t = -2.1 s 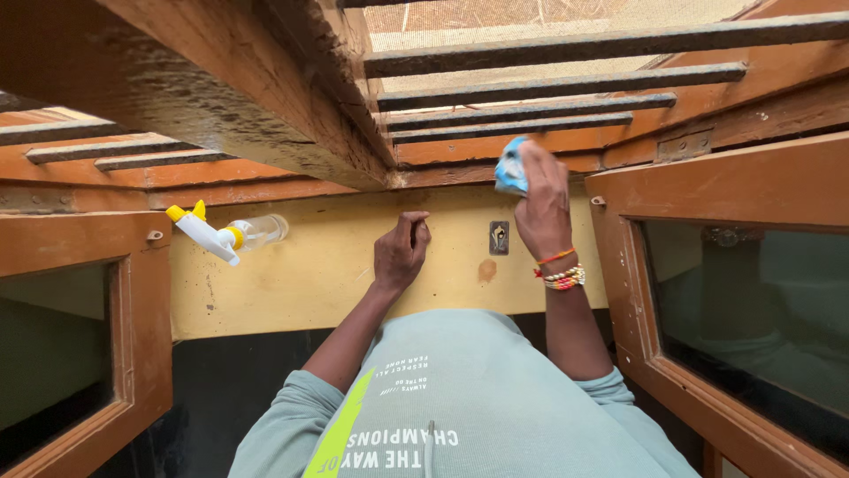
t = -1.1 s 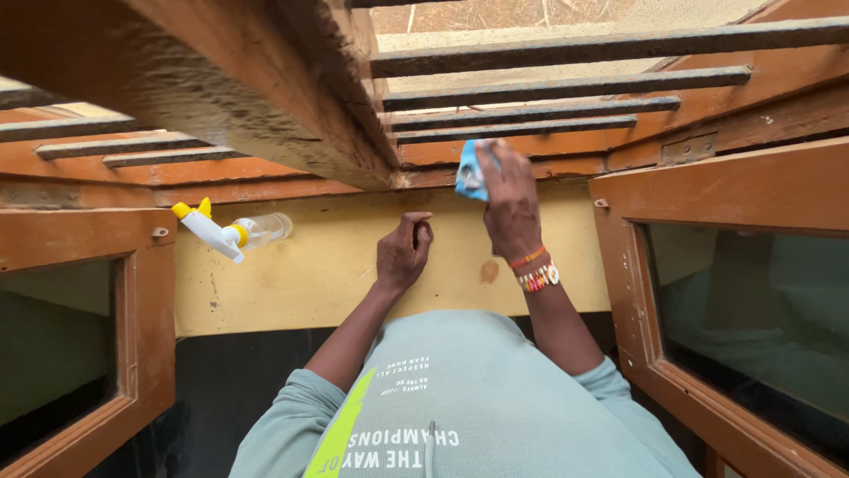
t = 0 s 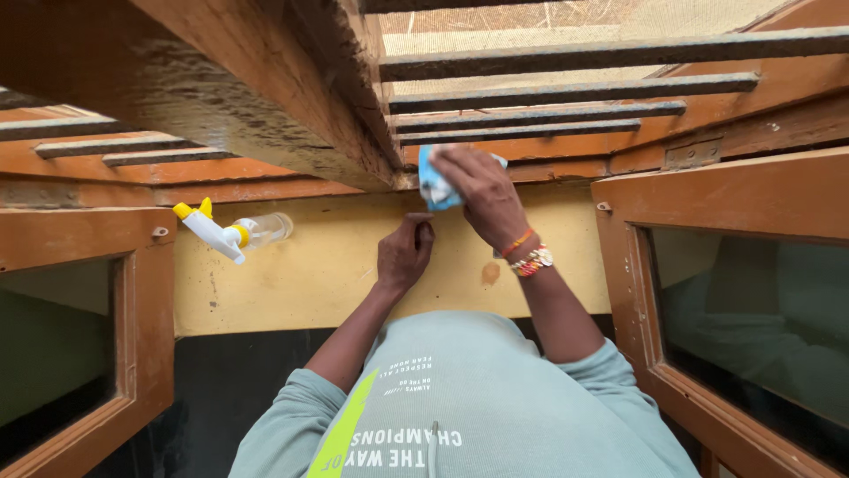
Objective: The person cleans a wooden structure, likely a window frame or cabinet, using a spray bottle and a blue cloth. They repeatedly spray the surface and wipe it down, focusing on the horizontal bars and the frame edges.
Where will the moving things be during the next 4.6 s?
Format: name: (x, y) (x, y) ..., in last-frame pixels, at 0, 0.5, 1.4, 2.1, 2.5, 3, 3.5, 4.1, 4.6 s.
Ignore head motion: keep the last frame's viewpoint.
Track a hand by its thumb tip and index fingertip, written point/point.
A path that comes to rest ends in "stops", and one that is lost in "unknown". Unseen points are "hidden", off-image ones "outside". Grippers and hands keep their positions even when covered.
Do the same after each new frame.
blue cloth: (440, 178) (429, 182) (449, 199) (444, 220) (498, 194) (524, 196) (527, 197) (458, 210) (406, 215)
left hand: (426, 227)/(426, 216) (426, 225)/(425, 218) (427, 225)/(423, 218) (427, 226)/(420, 219) (425, 228)/(423, 215) (426, 228)/(424, 215) (426, 227)/(423, 215) (423, 228)/(420, 216) (387, 225)/(381, 219)
right hand: (469, 186)/(438, 162) (447, 185)/(419, 173) (462, 206)/(436, 182) (464, 221)/(430, 208) (498, 212)/(491, 183) (527, 208)/(520, 181) (525, 202)/(527, 179) (469, 209)/(466, 195) (423, 206)/(422, 203)

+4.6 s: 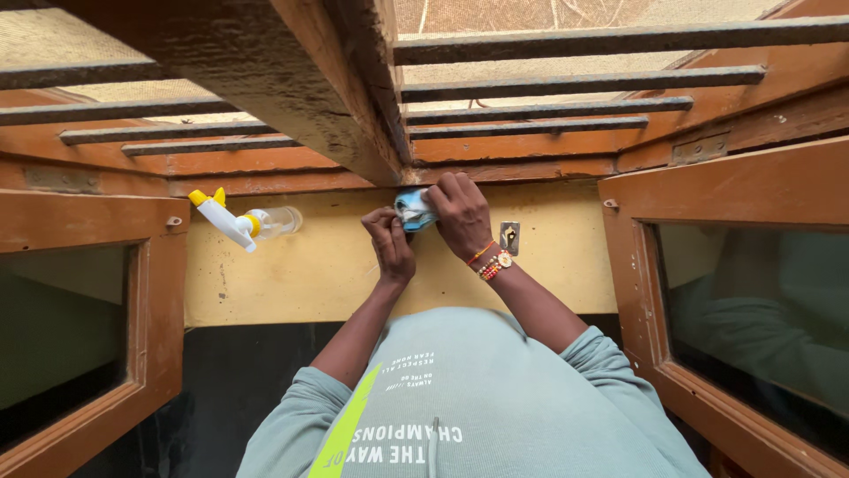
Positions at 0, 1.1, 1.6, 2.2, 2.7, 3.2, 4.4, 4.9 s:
blue cloth: (415, 208) (502, 204) (536, 209) (538, 204) (555, 194) (550, 197) (512, 198) (544, 196)
left hand: (395, 219)/(390, 213) (409, 217)/(406, 211) stops
right hand: (432, 200)/(431, 197) (520, 190)/(516, 188) (552, 195)/(552, 197) (561, 194)/(557, 193) (573, 180)/(572, 188) (569, 180)/(569, 185) (533, 186)/(534, 187) (558, 178)/(562, 180)

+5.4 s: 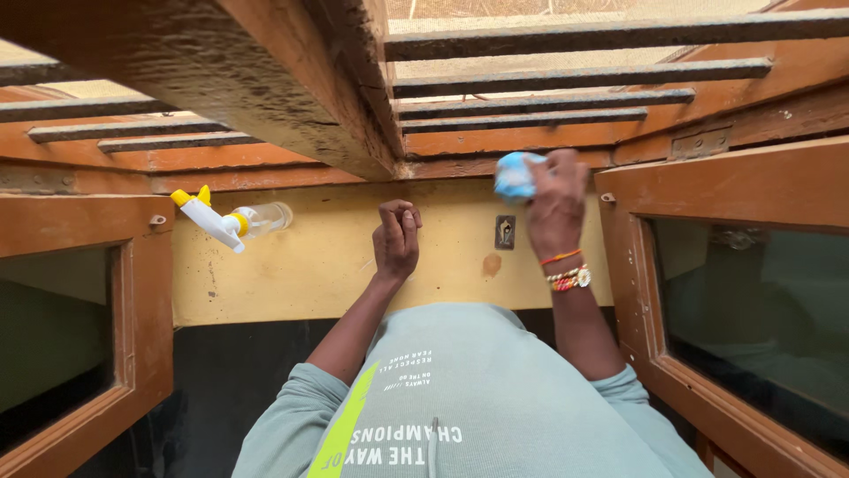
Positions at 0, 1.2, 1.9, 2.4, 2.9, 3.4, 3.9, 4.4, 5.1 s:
blue cloth: (519, 175) (458, 195) (448, 207) (431, 215) (436, 167) (479, 167) (520, 170) (438, 171) (379, 233)
clear spray bottle with white and yellow head: (237, 222) (237, 222) (237, 222) (237, 222) (237, 222) (237, 222) (237, 222) (237, 222) (280, 256)
left hand: (407, 211)/(406, 206) (409, 213)/(406, 207) (399, 216)/(391, 208) (345, 248)/(334, 238) (344, 248)/(335, 240) (343, 247)/(335, 241) (342, 247)/(336, 238) (271, 269)/(205, 268) (270, 257)/(258, 239)
right hand: (538, 177)/(527, 155) (480, 195)/(448, 178) (470, 213)/(435, 194) (446, 222)/(420, 203) (452, 173)/(424, 151) (484, 169)/(475, 143) (533, 192)/(525, 140) (459, 184)/(437, 145) (394, 242)/(369, 212)

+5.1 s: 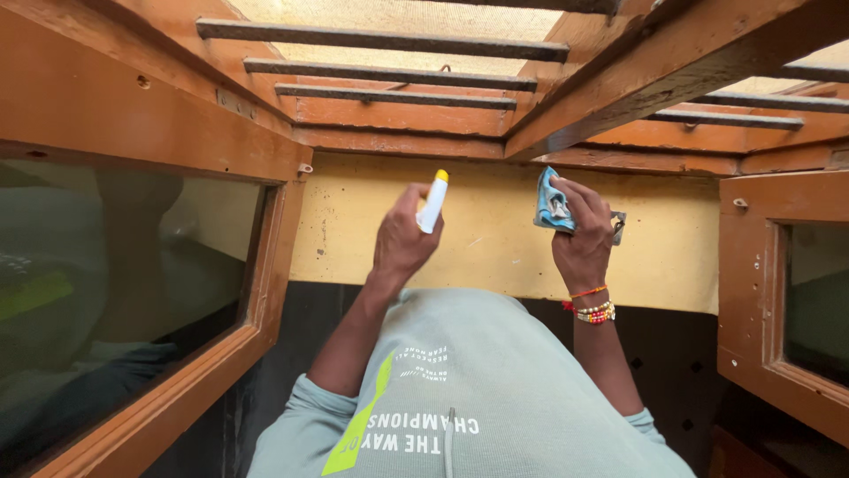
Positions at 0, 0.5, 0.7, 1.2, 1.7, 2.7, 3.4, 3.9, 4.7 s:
blue cloth: (554, 202) (531, 202) (525, 202) (492, 207) (421, 130) (440, 116) (447, 128) (430, 191) (411, 111)
clear spray bottle with white and yellow head: (427, 212) (428, 220) (409, 218) (346, 219) (358, 209) (352, 183) (351, 179) (350, 178) (357, 178)
left hand: (435, 211)/(427, 191) (439, 218)/(431, 202) (420, 211)/(409, 206) (360, 204)/(347, 198) (377, 182)/(351, 168) (385, 182)/(347, 170) (385, 187)/(335, 177) (385, 187)/(341, 174) (379, 185)/(342, 169)
right hand: (565, 213)/(554, 179) (548, 218)/(526, 181) (540, 216)/(518, 180) (507, 221)/(482, 184) (423, 135)/(405, 109) (449, 115)/(427, 99) (452, 135)/(433, 108) (440, 201)/(414, 183) (416, 126)/(398, 91)

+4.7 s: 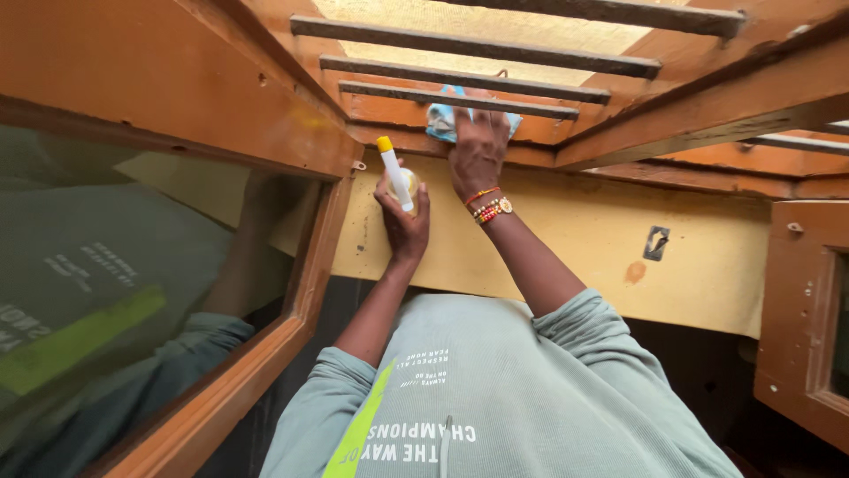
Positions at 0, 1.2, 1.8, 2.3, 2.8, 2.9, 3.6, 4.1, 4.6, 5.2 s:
blue cloth: (462, 118) (402, 133) (371, 109) (391, 131) (386, 124) (389, 131) (438, 151) (427, 148) (493, 176) (515, 230)
clear spray bottle with white and yellow head: (399, 181) (399, 206) (394, 207) (398, 206) (395, 206) (396, 206) (395, 208) (391, 202) (390, 199) (415, 197)
left hand: (423, 188)/(389, 171) (417, 202)/(385, 187) (418, 205)/(386, 191) (416, 203)/(384, 188) (415, 203)/(384, 189) (419, 204)/(385, 189) (415, 204)/(387, 190) (414, 201)/(385, 186) (419, 194)/(372, 176) (431, 190)/(411, 153)
right hand: (465, 134)/(451, 98) (402, 159)/(374, 137) (380, 118)/(358, 83) (394, 152)/(364, 135) (384, 147)/(358, 119) (388, 153)/(365, 122) (449, 161)/(425, 130) (435, 160)/(408, 136) (501, 189)/(480, 161) (541, 247)/(508, 212)

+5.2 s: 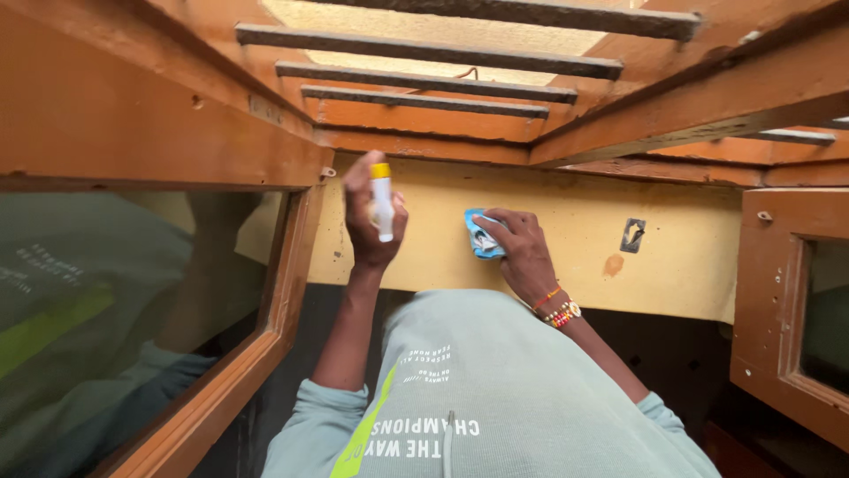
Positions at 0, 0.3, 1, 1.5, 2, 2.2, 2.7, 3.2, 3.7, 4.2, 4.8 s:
blue cloth: (486, 234) (506, 227) (460, 124) (479, 167) (459, 123) (467, 119) (472, 178) (476, 178) (479, 176) (450, 173) (409, 156)
clear spray bottle with white and yellow head: (382, 207) (459, 219) (391, 205) (393, 204) (394, 206) (395, 206) (400, 205) (397, 202) (393, 201) (394, 205) (398, 229)
left hand: (398, 199)/(375, 163) (463, 236)/(457, 207) (409, 184)/(388, 162) (408, 183)/(389, 159) (407, 185)/(389, 161) (407, 184)/(388, 160) (411, 183)/(394, 158) (410, 182)/(392, 156) (408, 180)/(390, 153) (407, 183)/(388, 158) (409, 200)/(387, 191)
right hand: (512, 249)/(477, 216) (531, 245)/(499, 210) (471, 127)/(451, 105) (478, 177)/(463, 151) (478, 123)/(452, 107) (495, 127)/(469, 103) (483, 180)/(459, 151) (484, 187)/(462, 160) (481, 190)/(466, 159) (467, 181)/(443, 150) (421, 167)/(397, 136)

